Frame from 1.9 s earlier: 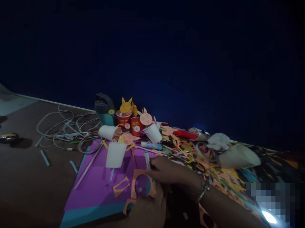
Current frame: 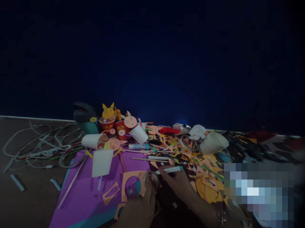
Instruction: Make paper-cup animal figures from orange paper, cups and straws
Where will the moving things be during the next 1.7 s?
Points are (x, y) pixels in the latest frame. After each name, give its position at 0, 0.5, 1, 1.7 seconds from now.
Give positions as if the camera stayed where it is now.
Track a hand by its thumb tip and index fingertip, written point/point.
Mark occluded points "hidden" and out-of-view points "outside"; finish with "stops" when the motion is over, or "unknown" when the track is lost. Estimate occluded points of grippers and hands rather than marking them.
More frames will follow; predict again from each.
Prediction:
white marker pen with teal end: (170, 170) (176, 189) (177, 200) (169, 192)
right hand: (161, 168)/(160, 171) (166, 184)/(163, 181) (167, 193)/(164, 190) (163, 189)/(157, 174)

